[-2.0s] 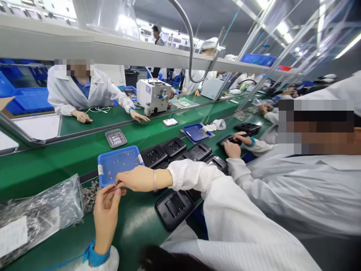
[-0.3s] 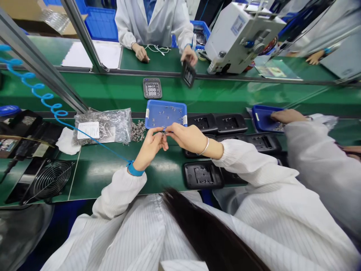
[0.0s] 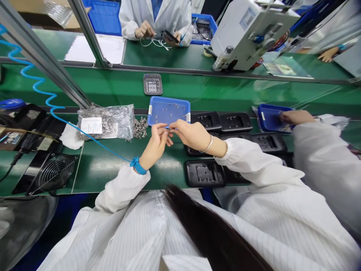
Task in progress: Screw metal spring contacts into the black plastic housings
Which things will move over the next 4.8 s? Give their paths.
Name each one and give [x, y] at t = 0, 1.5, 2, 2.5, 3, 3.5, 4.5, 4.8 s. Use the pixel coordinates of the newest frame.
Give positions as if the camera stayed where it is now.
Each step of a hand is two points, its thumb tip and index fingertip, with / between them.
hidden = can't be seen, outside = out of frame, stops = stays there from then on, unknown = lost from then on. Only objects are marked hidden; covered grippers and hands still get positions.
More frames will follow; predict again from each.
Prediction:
small tangle of metal spring contacts: [168, 129] [168, 131] [170, 128] [172, 132] [171, 129] [182, 118] [174, 136] [173, 135]
left hand: [170, 131]/[166, 128] [168, 134]/[165, 128] [170, 133]/[163, 127] [172, 136]/[168, 134] [172, 130]/[167, 133] [176, 119]/[177, 111] [172, 135]/[169, 139] [175, 135]/[172, 139]
right hand: [172, 131]/[170, 128] [172, 133]/[170, 130] [176, 129]/[171, 126] [178, 130]/[171, 128] [179, 130]/[171, 130] [185, 120]/[181, 118] [181, 139]/[176, 136] [180, 139]/[175, 135]

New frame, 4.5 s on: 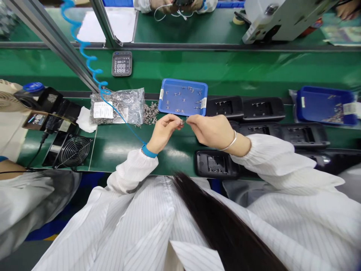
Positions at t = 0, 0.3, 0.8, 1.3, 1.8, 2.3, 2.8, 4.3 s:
small tangle of metal spring contacts: [184, 122] [183, 120] [182, 129] [183, 135] [182, 136] [179, 140] [165, 140] [172, 143]
left hand: [182, 120]/[179, 125] [185, 119]/[182, 125] [185, 131]/[179, 134] [180, 137]/[177, 139] [183, 136]/[180, 136] [182, 141]/[178, 141] [167, 139]/[164, 142] [169, 142]/[168, 143]
right hand: [191, 125]/[186, 122] [190, 125]/[185, 120] [190, 135]/[179, 134] [184, 144]/[183, 141] [183, 144]/[180, 141] [183, 148]/[180, 147] [183, 146]/[178, 144] [174, 142]/[178, 142]

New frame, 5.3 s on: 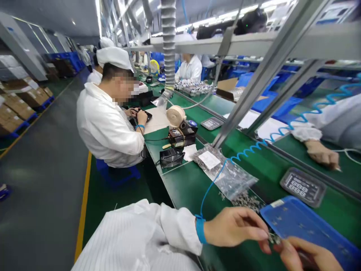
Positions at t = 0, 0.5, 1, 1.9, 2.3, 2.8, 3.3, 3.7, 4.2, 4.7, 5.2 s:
small tangle of metal spring contacts: [274, 239] [268, 230] [269, 234] [302, 257] outside [346, 258] [357, 247] outside [352, 210] [347, 204] outside
left hand: [266, 239]/[264, 232] [260, 230]/[258, 224] [272, 235]/[256, 219] [316, 256]/[287, 227] outside/[318, 266] outside/[349, 256] outside outside [358, 215]/[346, 213] outside/[346, 202] outside

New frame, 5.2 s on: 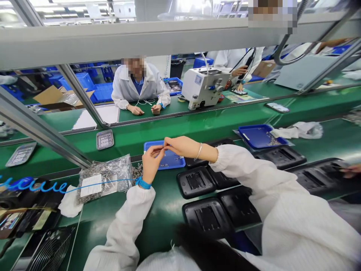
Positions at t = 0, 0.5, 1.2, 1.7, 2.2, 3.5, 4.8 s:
small tangle of metal spring contacts: [164, 148] [164, 156] [167, 155] [165, 154] [167, 157] hidden hidden
left hand: [165, 149]/[163, 147] [165, 158]/[161, 158] [165, 155]/[165, 157] [167, 157]/[163, 158] [167, 154]/[166, 157] [136, 182]/[129, 173] [119, 182]/[121, 179]
right hand: [164, 148]/[165, 146] [169, 155]/[165, 157] [172, 159]/[168, 160] [171, 156]/[167, 159] [171, 158]/[168, 160] [144, 171]/[140, 169] [136, 177]/[140, 172]

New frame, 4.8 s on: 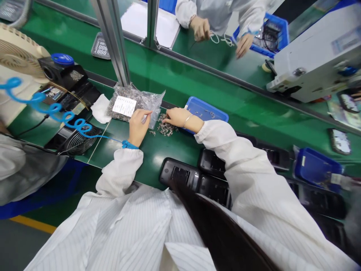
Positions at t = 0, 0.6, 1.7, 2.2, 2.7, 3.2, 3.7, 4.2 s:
clump of metal spring contacts: [164, 119] [169, 110] [220, 46] [224, 43] [227, 40] [215, 45] [204, 49] [204, 49]
left hand: [149, 115]/[153, 114] [147, 114]/[150, 113] [150, 117]/[155, 116] [151, 120]/[158, 118] [152, 120]/[158, 119] [153, 120]/[158, 119] [162, 126]/[166, 120] [176, 169]/[182, 154]
right hand: [163, 121]/[168, 118] [169, 113]/[171, 112] [223, 30]/[228, 29] unknown

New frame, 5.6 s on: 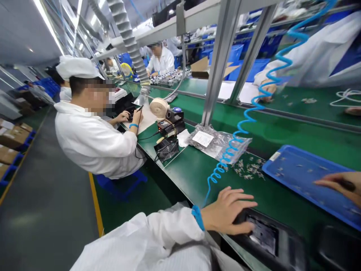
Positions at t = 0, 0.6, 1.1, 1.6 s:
black-handled screwdriver: hidden hidden outside [260, 250]

